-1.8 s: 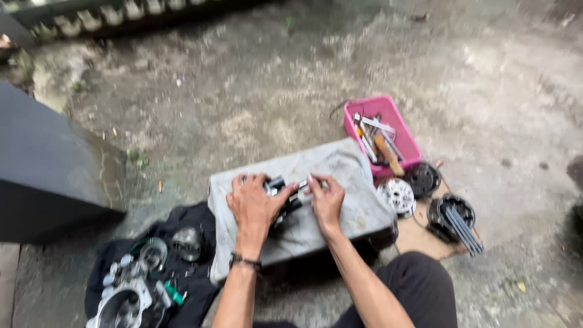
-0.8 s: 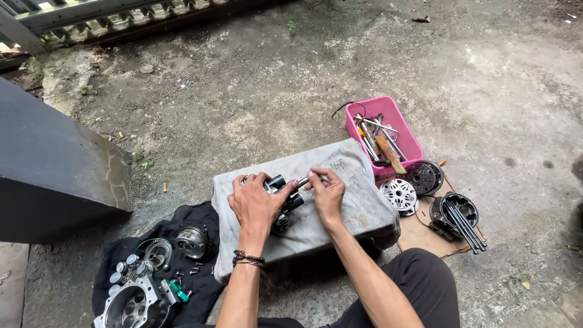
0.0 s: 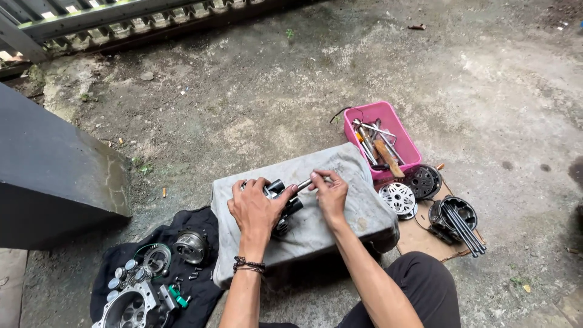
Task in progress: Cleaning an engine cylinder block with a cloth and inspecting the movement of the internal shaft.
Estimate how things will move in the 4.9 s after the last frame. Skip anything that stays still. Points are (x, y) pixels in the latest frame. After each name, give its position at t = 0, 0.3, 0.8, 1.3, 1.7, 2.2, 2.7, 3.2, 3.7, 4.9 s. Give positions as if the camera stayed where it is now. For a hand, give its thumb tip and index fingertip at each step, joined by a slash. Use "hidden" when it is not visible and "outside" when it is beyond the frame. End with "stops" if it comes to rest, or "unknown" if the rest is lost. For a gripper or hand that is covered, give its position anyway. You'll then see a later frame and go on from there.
small piece of abrasive cloth: (323, 179) (318, 184) (323, 178) (319, 181) (318, 181) (312, 184) (317, 182) (312, 187) (309, 187) (318, 180)
right hand: (313, 175)/(314, 171) (308, 178)/(308, 174) (312, 174)/(313, 169) (307, 178)/(308, 173) (306, 177)/(307, 173) (301, 181)/(301, 177) (305, 179)/(306, 175) (299, 183)/(300, 178) (295, 184)/(296, 179) (305, 177)/(307, 173)

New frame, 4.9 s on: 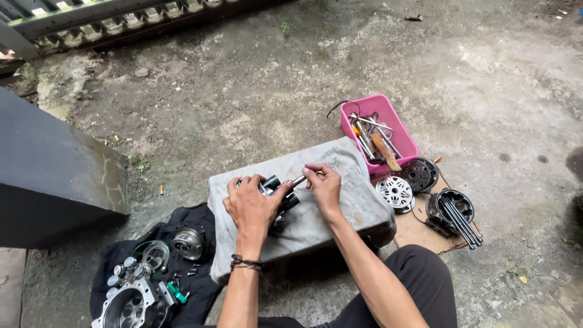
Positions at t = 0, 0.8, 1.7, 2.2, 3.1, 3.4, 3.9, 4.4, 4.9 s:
small piece of abrasive cloth: (317, 174) (308, 178) (313, 177) (324, 170) (317, 176) (344, 186) (394, 204) (348, 193) (347, 198)
left hand: (290, 182)/(267, 185) (290, 179)/(267, 184) (289, 179)/(267, 184) (290, 179)/(268, 183) (289, 180)/(267, 184) (288, 182)/(264, 182) (275, 204)/(230, 184) (289, 226)/(243, 192) (273, 215)/(235, 175)
right hand: (304, 171)/(305, 167) (297, 175)/(299, 169) (301, 173)/(303, 167) (312, 165)/(313, 161) (304, 172)/(305, 168) (340, 185)/(340, 179) (399, 198)/(393, 207) (344, 194)/(343, 194) (339, 198)/(338, 195)

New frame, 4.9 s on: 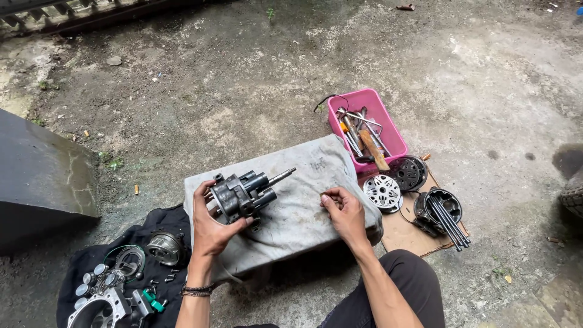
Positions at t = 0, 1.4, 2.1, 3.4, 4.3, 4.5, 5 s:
metal cylinder block with pistons and shaft: (240, 196) (253, 232) stops
small piece of abrasive cloth: (331, 199) (319, 197) (326, 198) (367, 190) (306, 204) (308, 203) (311, 201)
left hand: (253, 220)/(212, 179) (237, 235)/(242, 218) (233, 245)/(239, 216) (235, 242)/(239, 214) stops
right hand: (323, 199)/(322, 195) (317, 198)/(318, 193) (325, 202)/(320, 190) (352, 185)/(354, 175) (298, 206)/(300, 203) (299, 206)/(301, 202) (305, 202)/(306, 199)

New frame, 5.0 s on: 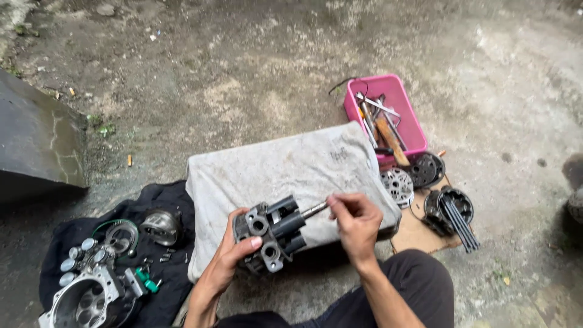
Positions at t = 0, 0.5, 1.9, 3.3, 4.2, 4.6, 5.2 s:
metal cylinder block with pistons and shaft: (269, 235) (272, 238) (289, 225) (257, 234) (275, 229) (291, 225) (287, 220)
small piece of abrasive cloth: (338, 202) (338, 207) (342, 200) (359, 218) (353, 224) (354, 232) (357, 207)
left hand: (253, 242)/(254, 211) (254, 245)/(255, 215) (321, 246)/(291, 192) (232, 236)/(230, 226) (256, 200)/(263, 209) (292, 195)/(288, 199) (290, 194)/(283, 188)
right hand: (331, 202)/(333, 199) (329, 206)/(332, 206) (335, 198)/(332, 197) (350, 217)/(353, 215) (346, 227)/(350, 214) (349, 236)/(348, 221) (350, 207)/(349, 197)

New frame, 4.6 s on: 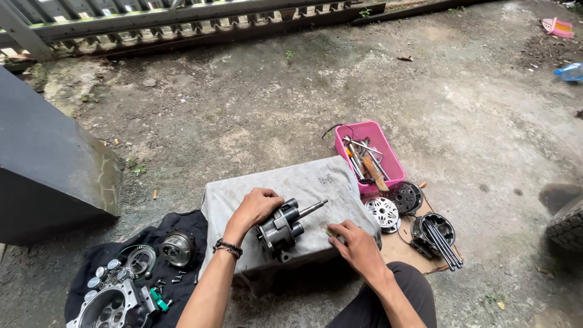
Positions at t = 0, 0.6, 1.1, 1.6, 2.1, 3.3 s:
metal cylinder block with pistons and shaft: (281, 228) (277, 223) (277, 217) stops
small piece of abrasive cloth: (334, 236) (334, 212) (329, 205) (325, 203) hidden hidden
left hand: (281, 201)/(279, 208) (280, 201)/(274, 199) (275, 194)/(269, 196) (279, 182)/(270, 178) (290, 197)/(273, 196) (287, 199)/(271, 198)
right hand: (330, 239)/(330, 227) (328, 211)/(327, 204) (322, 208)/(320, 199) (322, 207)/(317, 200) (319, 218)/(309, 199) (321, 217)/(315, 195)

